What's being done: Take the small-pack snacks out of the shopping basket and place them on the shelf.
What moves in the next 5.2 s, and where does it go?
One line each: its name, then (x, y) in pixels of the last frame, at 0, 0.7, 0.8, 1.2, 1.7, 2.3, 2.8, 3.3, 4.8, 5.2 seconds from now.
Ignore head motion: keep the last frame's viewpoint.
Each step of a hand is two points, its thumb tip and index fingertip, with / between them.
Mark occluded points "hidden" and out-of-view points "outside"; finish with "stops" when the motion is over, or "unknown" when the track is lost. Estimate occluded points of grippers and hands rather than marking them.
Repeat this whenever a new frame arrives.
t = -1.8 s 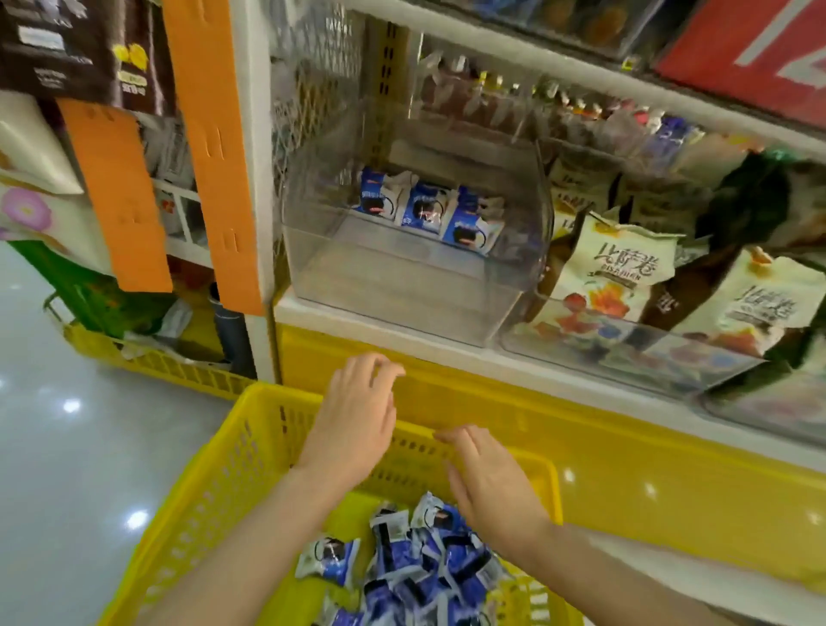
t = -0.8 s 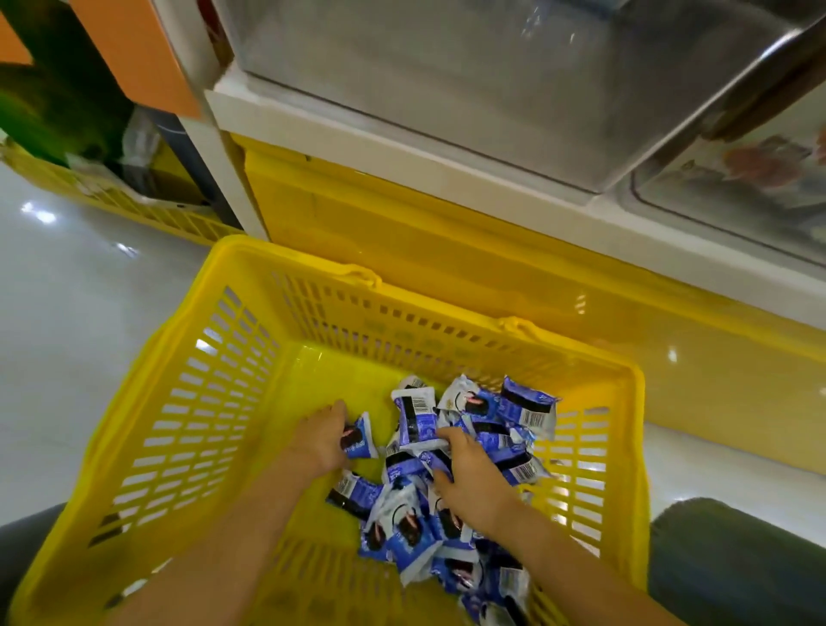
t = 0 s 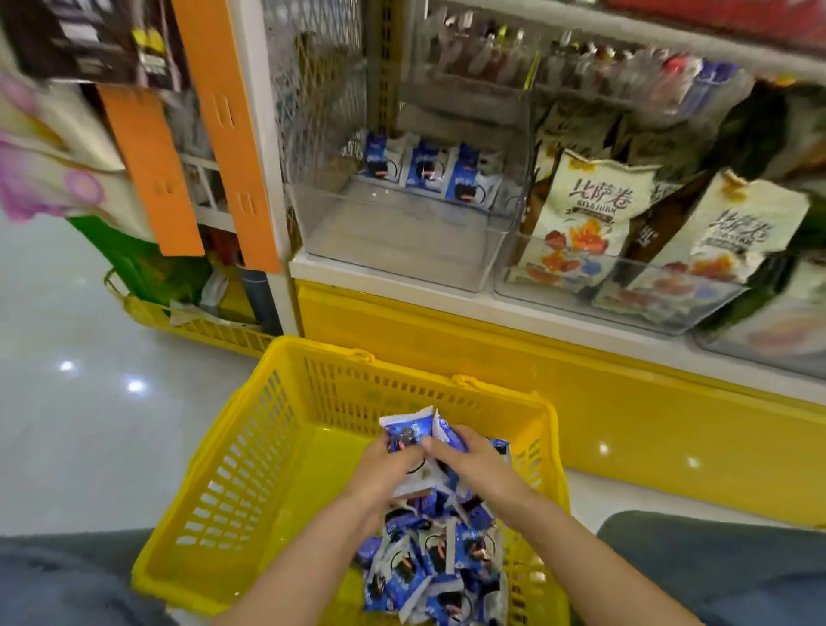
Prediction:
blue and white cookie packet: (410, 445) (363, 321) (336, 282) (292, 213) (262, 206) (260, 211) (323, 221) (392, 196) (425, 171) (426, 175)
blue and white cookie packet: (447, 441) (441, 304) (428, 307) (425, 158) (394, 164) (373, 158) stops
left hand: (428, 442)/(426, 428) (402, 325)/(397, 301) (382, 293)/(376, 267) (303, 198)/(299, 189) (266, 192)/(257, 180) (260, 201)/(247, 198) (314, 212)/(309, 196) (377, 193)/(364, 180) (349, 186)/(355, 207) (364, 232)/(365, 192)
right hand: (420, 431)/(429, 427) (429, 292)/(435, 291) (419, 308)/(430, 279) (401, 155)/(416, 148) (380, 166)/(396, 148) (360, 146)/(374, 128) (326, 196)/(325, 201) (377, 187)/(384, 188) (398, 136)/(404, 132) (441, 278)/(436, 235)

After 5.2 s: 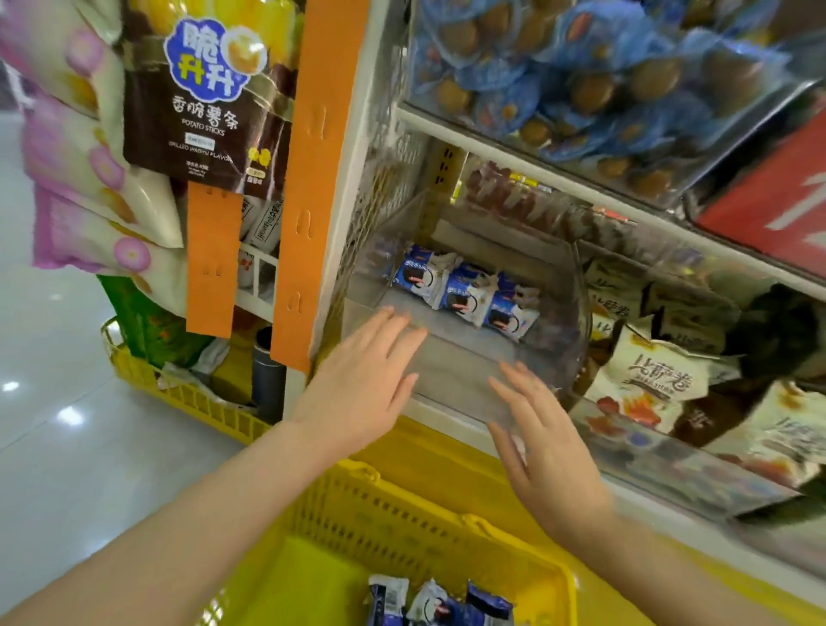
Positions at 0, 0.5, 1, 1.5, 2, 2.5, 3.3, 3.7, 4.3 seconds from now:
blue and white cookie packet: hidden outside outside outside (465, 617) (470, 553) (493, 300) (495, 315) (475, 324)
blue and white cookie packet: hidden outside outside outside outside (401, 546) (363, 364) (347, 345) (363, 349)
left hand: (417, 367)/(422, 324) (374, 623)/(366, 618) outside outside outside/(430, 593) (433, 531)/(416, 492) (384, 355)/(369, 334) (373, 338)/(356, 319) (369, 330)/(364, 325)
right hand: (487, 430)/(487, 382) outside/(426, 605) outside outside (473, 589)/(455, 595) (469, 565)/(454, 528) (487, 293)/(507, 266) (495, 317)/(504, 301) (460, 283)/(466, 281)

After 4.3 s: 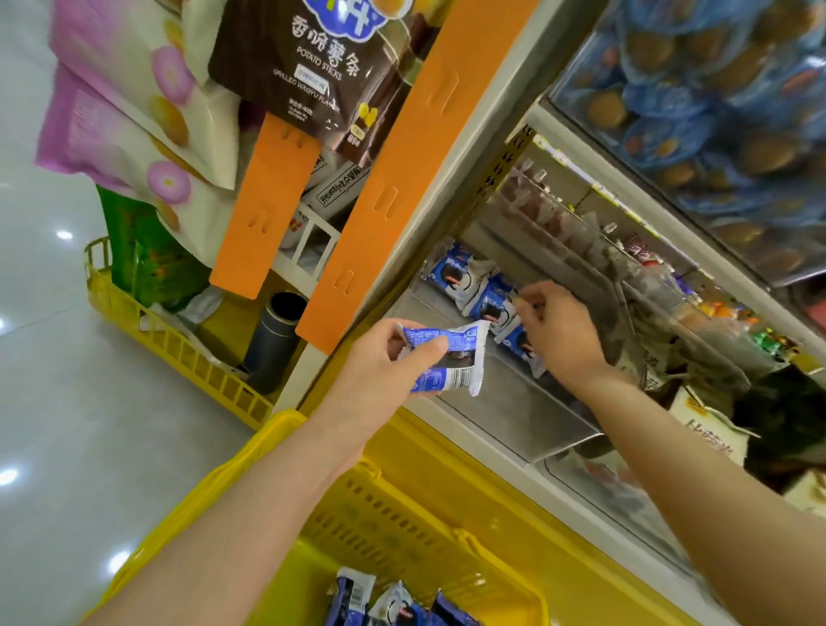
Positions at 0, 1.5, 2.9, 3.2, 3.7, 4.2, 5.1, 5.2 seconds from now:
blue and white cookie packet: (523, 342) hidden hidden (539, 351) stops
blue and white cookie packet: (444, 358) (529, 359) (452, 289) stops
left hand: (443, 334)/(437, 327) (486, 352)/(478, 312) (463, 333)/(467, 325) (481, 401)/(491, 363) (347, 621)/(356, 584) outside outside outside
right hand: (517, 297)/(519, 295) (532, 344)/(524, 361) (500, 315)/(490, 301) (546, 463)/(544, 415) outside/(409, 620) outside outside/(426, 623) outside

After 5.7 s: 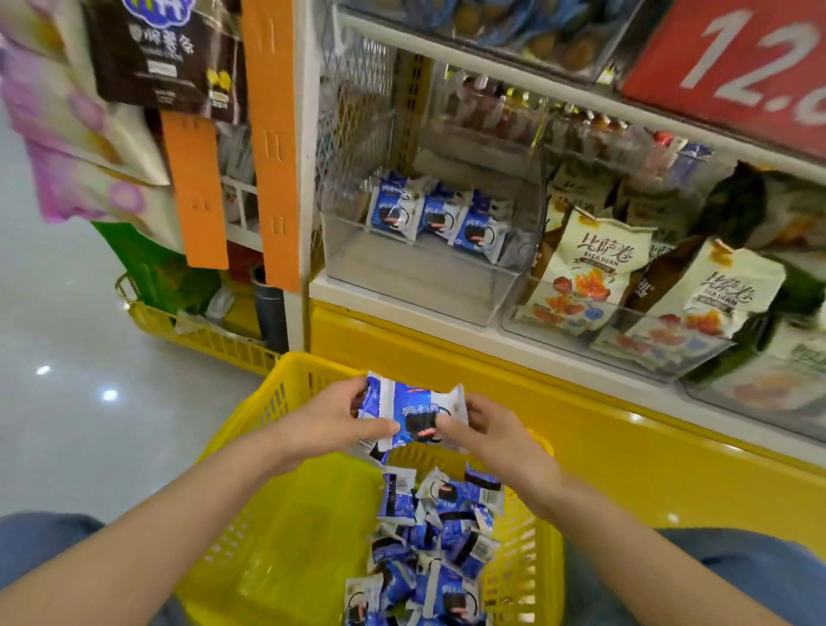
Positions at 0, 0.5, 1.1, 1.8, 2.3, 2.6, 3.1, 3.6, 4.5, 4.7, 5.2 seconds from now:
blue and white cookie packet: (423, 416) (458, 244) (456, 225) (433, 222) stops
blue and white cookie packet: (377, 413) (338, 296) (331, 257) (344, 259) (376, 251) (402, 272) (417, 300) (426, 299) (494, 242) (492, 243) (466, 242)
left hand: (403, 423)/(403, 395) (354, 291)/(348, 269) (342, 254)/(331, 237) (347, 268)/(338, 235) (366, 264)/(373, 267) (352, 224)/(406, 246) (418, 304)/(421, 277) (424, 264)/(425, 246) (395, 221)/(397, 233) (392, 222)/(399, 230) (389, 222)/(393, 220)
right hand: (435, 411)/(433, 404) (441, 240)/(448, 238) (441, 221)/(454, 205) (409, 176)/(411, 169) (393, 254)/(400, 245) (423, 317)/(422, 304) (412, 281)/(427, 212) (416, 289)/(427, 244) (471, 242)/(486, 221) (469, 238)/(478, 217) (434, 216)/(444, 223)

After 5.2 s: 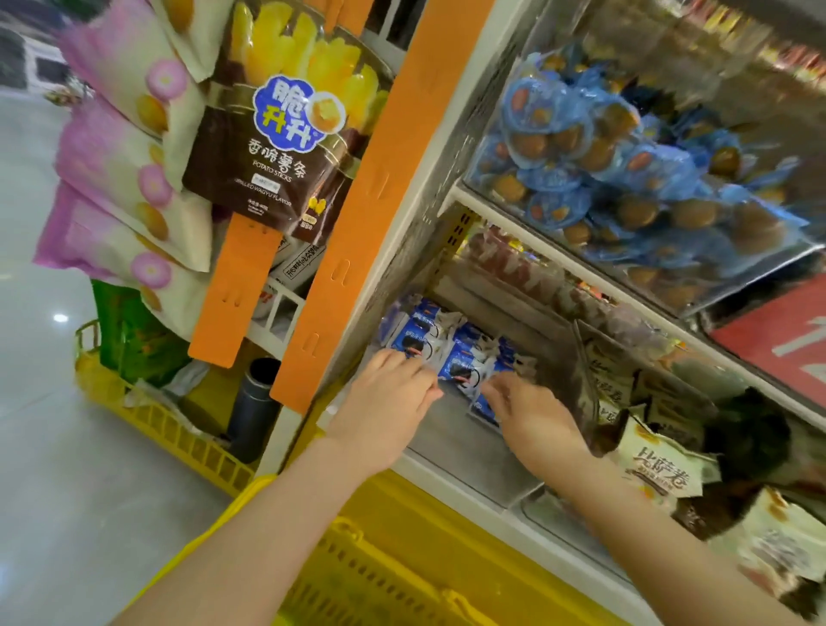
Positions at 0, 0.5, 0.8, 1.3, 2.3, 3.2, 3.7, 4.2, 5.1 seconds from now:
blue and white cookie packet: hidden hidden hidden outside outside (418, 612) (467, 351) (416, 344) (421, 348)
blue and white cookie packet: hidden hidden outside outside outside (383, 576) (348, 418) (349, 395) (444, 454)
left hand: (446, 385)/(442, 376) (431, 497)/(417, 492) outside outside outside (395, 523)/(393, 525) (367, 414)/(355, 375) (365, 398)/(357, 366) (438, 452)/(433, 406)
right hand: (484, 381)/(487, 387) (472, 602)/(472, 566) outside outside outside outside/(418, 613) (468, 348)/(481, 341) (416, 349)/(428, 330) (442, 453)/(453, 426)

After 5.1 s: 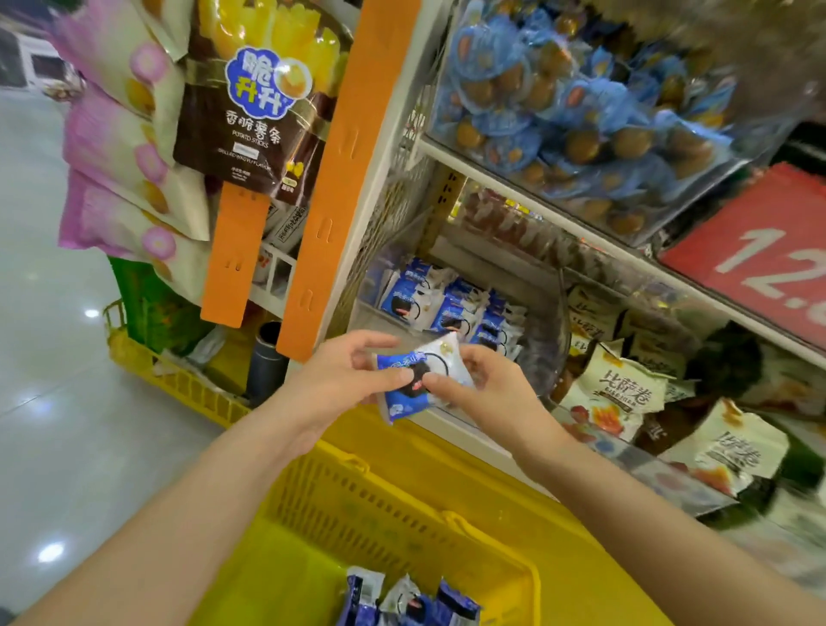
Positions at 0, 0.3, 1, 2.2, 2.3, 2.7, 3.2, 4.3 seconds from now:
blue and white cookie packet: (421, 377) (468, 396) (462, 318) (449, 322) stops
blue and white cookie packet: (361, 595) (361, 595) (361, 595) (361, 595) (361, 595) (361, 595) (364, 588) (342, 587)
blue and white cookie packet: hidden hidden hidden hidden hidden hidden outside (366, 613)
left hand: (414, 374)/(410, 339) (470, 392)/(476, 360) (436, 316)/(427, 330) (422, 410)/(429, 388) (420, 463)/(427, 447) (346, 589)/(342, 572) (368, 608)/(349, 590) (372, 591)/(358, 573)
right hand: (418, 375)/(428, 353) (447, 412)/(468, 349) (454, 316)/(470, 301) (496, 455)/(488, 435) (476, 510)/(469, 502) outside/(412, 614) outside outside

